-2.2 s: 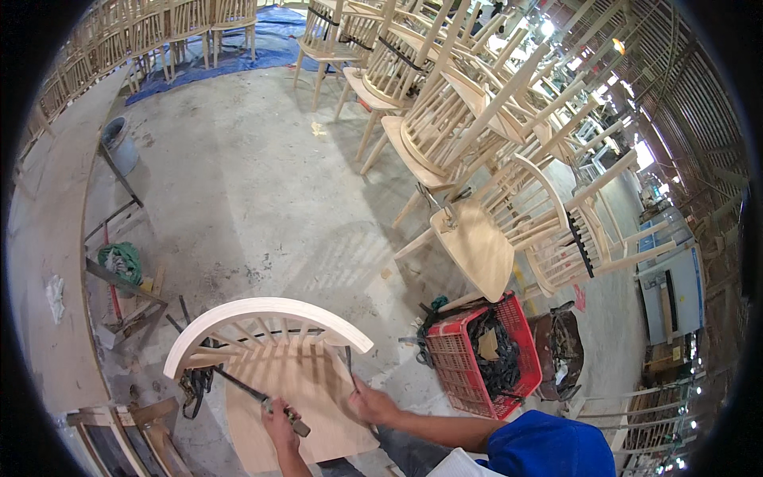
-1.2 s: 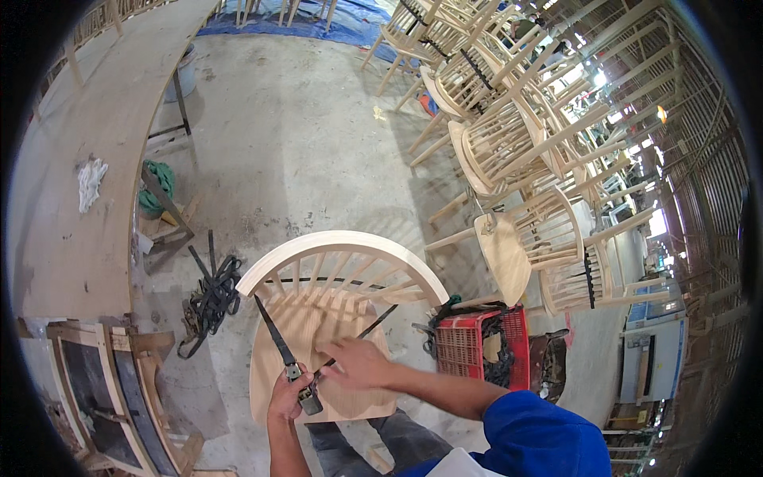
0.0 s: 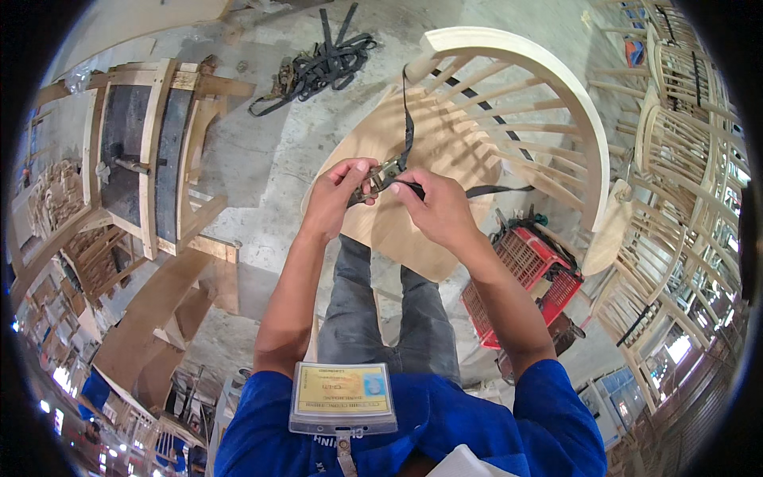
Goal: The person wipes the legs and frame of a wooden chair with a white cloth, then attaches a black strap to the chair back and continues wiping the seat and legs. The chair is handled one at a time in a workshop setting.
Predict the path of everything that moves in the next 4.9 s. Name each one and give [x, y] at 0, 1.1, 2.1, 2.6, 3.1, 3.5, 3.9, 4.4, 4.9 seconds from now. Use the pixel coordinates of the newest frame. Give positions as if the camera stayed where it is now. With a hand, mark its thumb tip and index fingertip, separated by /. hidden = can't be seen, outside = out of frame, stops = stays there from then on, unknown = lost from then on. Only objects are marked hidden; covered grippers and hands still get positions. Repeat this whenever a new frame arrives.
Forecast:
black ratchet strap: [386, 174] [431, 189] [430, 193] [422, 192] [434, 191] [442, 193] [444, 190] [444, 193] [437, 179]
left hand: [364, 162]/[377, 164] [412, 143]/[412, 167] [416, 183]/[420, 180] [415, 193]/[415, 185] [425, 196]/[428, 183] [437, 197]/[439, 186] [436, 196]/[435, 185] [435, 197]/[437, 184] [416, 185]/[417, 172]
right hand: [404, 184]/[409, 179] [453, 156]/[443, 162] [441, 199]/[442, 199] [435, 203]/[434, 198] [444, 197]/[447, 195] [449, 200]/[452, 197] [448, 198]/[452, 195] [456, 199]/[459, 185] [446, 187]/[460, 177]

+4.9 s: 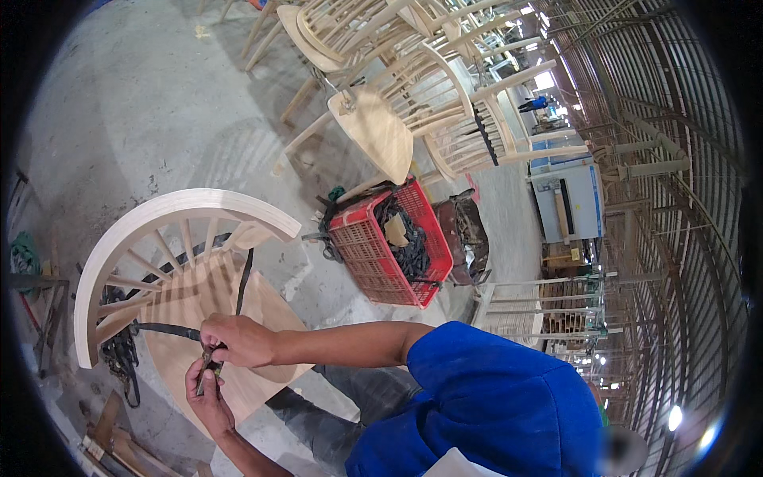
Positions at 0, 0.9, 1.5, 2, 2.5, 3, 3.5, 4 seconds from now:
black ratchet strap: [209, 353] [220, 337] [253, 305] [143, 344] [180, 301] [172, 297] [182, 297] [193, 286]
left hand: [209, 371]/[202, 359] [211, 349]/[210, 336] [243, 315]/[245, 306] [146, 350]/[144, 346] [174, 308]/[176, 303] [163, 307]/[173, 304] [150, 314]/[172, 321] [178, 324]/[195, 318]
right hand: [215, 354]/[209, 339] [232, 348]/[235, 337] [261, 302]/[262, 301] [196, 334]/[203, 332] [264, 226]/[263, 236] [192, 317]/[202, 323] [210, 296]/[219, 292] [210, 292]/[212, 287]

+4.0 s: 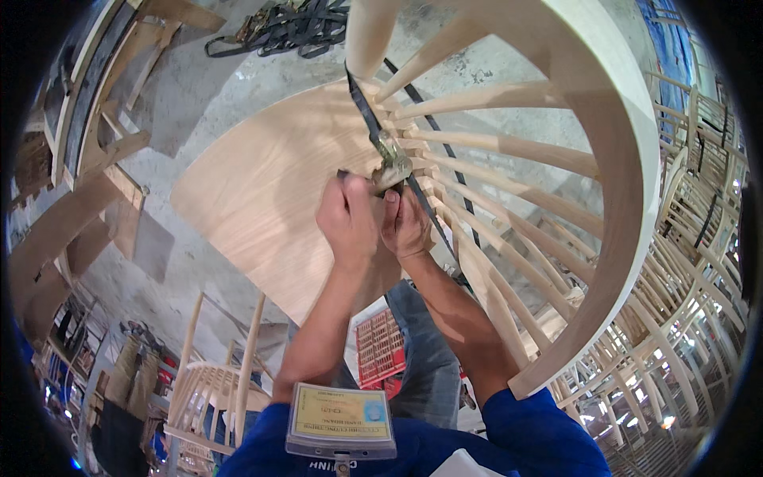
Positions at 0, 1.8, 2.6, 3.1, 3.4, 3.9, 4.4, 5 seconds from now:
wooden spindle-back chair: [370, 179] hidden hidden [372, 177] [339, 174] [643, 295] hidden hidden
black ratchet strap: [391, 161] [407, 162] [391, 169] hidden hidden hidden hidden hidden
left hand: [352, 165]/[358, 185] [360, 114]/[360, 140] [353, 89]/[362, 108] [353, 132]/[313, 98] [250, 141]/[216, 152] [215, 391]/[198, 306] unknown

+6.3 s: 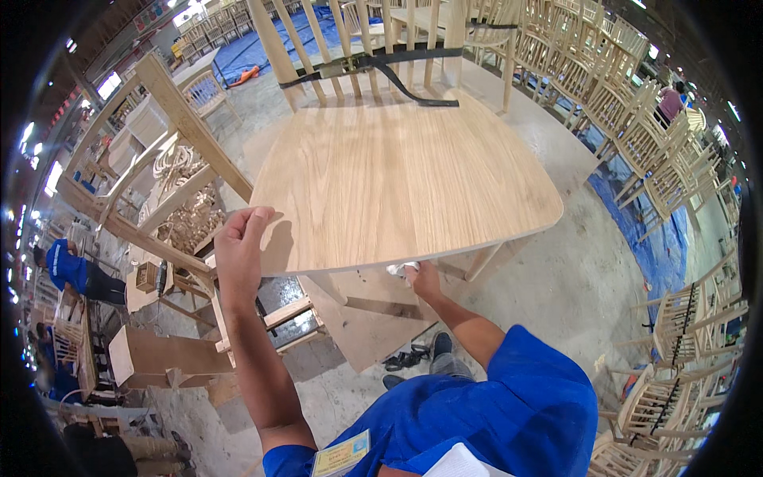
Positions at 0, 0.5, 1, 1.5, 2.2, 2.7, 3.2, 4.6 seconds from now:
wooden spindle-back chair: [387, 143] [372, 148] [369, 147] [369, 147] [369, 147] [369, 147] [349, 120] [339, 158]
white cloth: [403, 270] [552, 192] [423, 99] hidden hidden [435, 120] [431, 80] [423, 97]
left hand: [260, 208]/[269, 211] [237, 232]/[236, 235] [263, 229]/[260, 236] [291, 223]/[283, 225] [303, 227]/[289, 231] [302, 261]/[303, 263] [242, 201]/[239, 197] [334, 159]/[319, 127]
right hand: [408, 266]/[409, 258] [552, 193]/[549, 191] [422, 86]/[419, 83] [389, 105]/[388, 104] [350, 105]/[348, 107] [410, 100]/[415, 98] [425, 77]/[430, 68] [413, 105]/[409, 100]

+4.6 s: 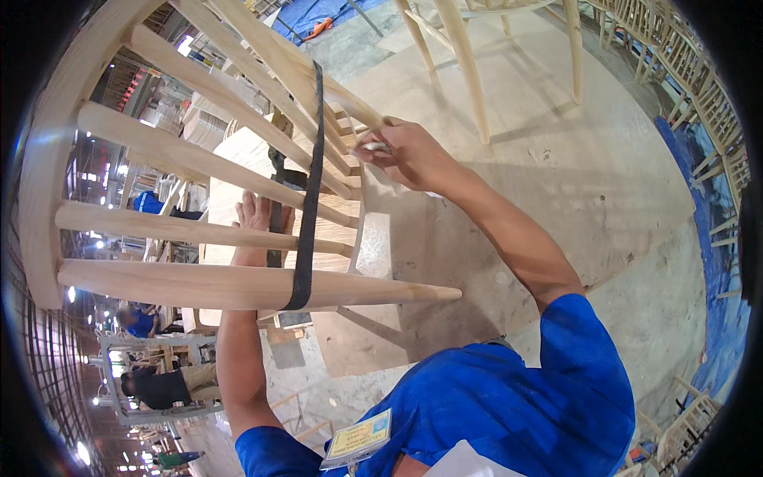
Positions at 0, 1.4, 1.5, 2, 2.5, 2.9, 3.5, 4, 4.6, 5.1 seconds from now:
wooden spindle-back chair: [316, 197] [324, 188] [320, 202] [304, 238] [299, 240] [301, 239] [304, 233] [304, 233] [295, 219] [299, 220]
white cloth: [372, 147] [356, 115] [351, 127] [419, 237] [374, 193] [321, 229] [331, 234] [363, 252] [335, 207] [363, 194]
left hand: [284, 224]/[268, 187] [237, 250]/[208, 231] [248, 267]/[197, 264] [194, 301]/[197, 288] [196, 295]/[197, 285] [195, 299]/[197, 288] [197, 299]/[200, 288] [199, 300]/[202, 290] stops
right hand: [368, 152]/[361, 146] [349, 102]/[341, 110] [343, 117]/[336, 127] [416, 214]/[420, 207] [381, 212]/[371, 196] [349, 270]/[334, 247] [352, 273]/[344, 252] [379, 279]/[371, 262] [367, 234]/[350, 216] [364, 209]/[360, 190]

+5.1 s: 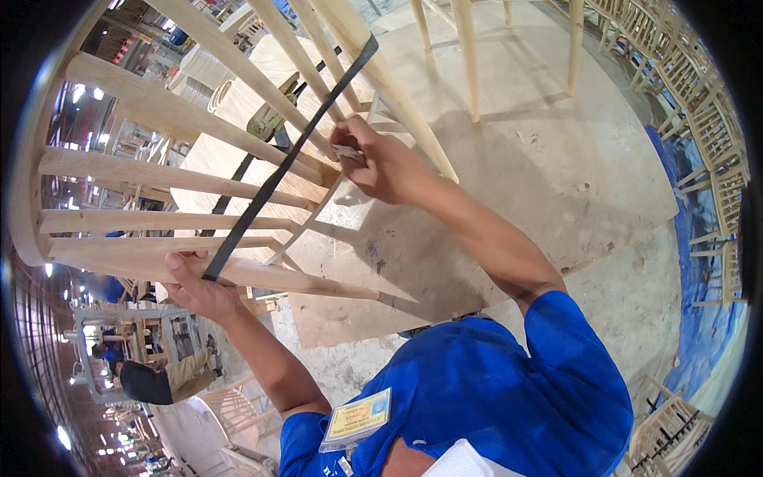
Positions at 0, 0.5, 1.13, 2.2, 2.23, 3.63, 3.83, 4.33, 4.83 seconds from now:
wooden spindle-back chair: [280, 179] [274, 186] [272, 181] [244, 212] [243, 214] [275, 160] [272, 179] stops
white cloth: [348, 153] [348, 172] [379, 179] [326, 196] [331, 197] [427, 156] [383, 32] outside [181, 32]
left hand: [171, 261]/[177, 247] [177, 256]/[180, 249] [178, 254]/[184, 244] [186, 251]/[182, 234] [186, 251]/[182, 233] [178, 255]/[182, 250] stops
right hand: [348, 167]/[346, 148] [367, 195]/[352, 186] [358, 143]/[361, 127] [345, 213]/[328, 195] [347, 216]/[330, 199] [442, 142]/[422, 135] [423, 15]/outside [157, 10]/outside outside

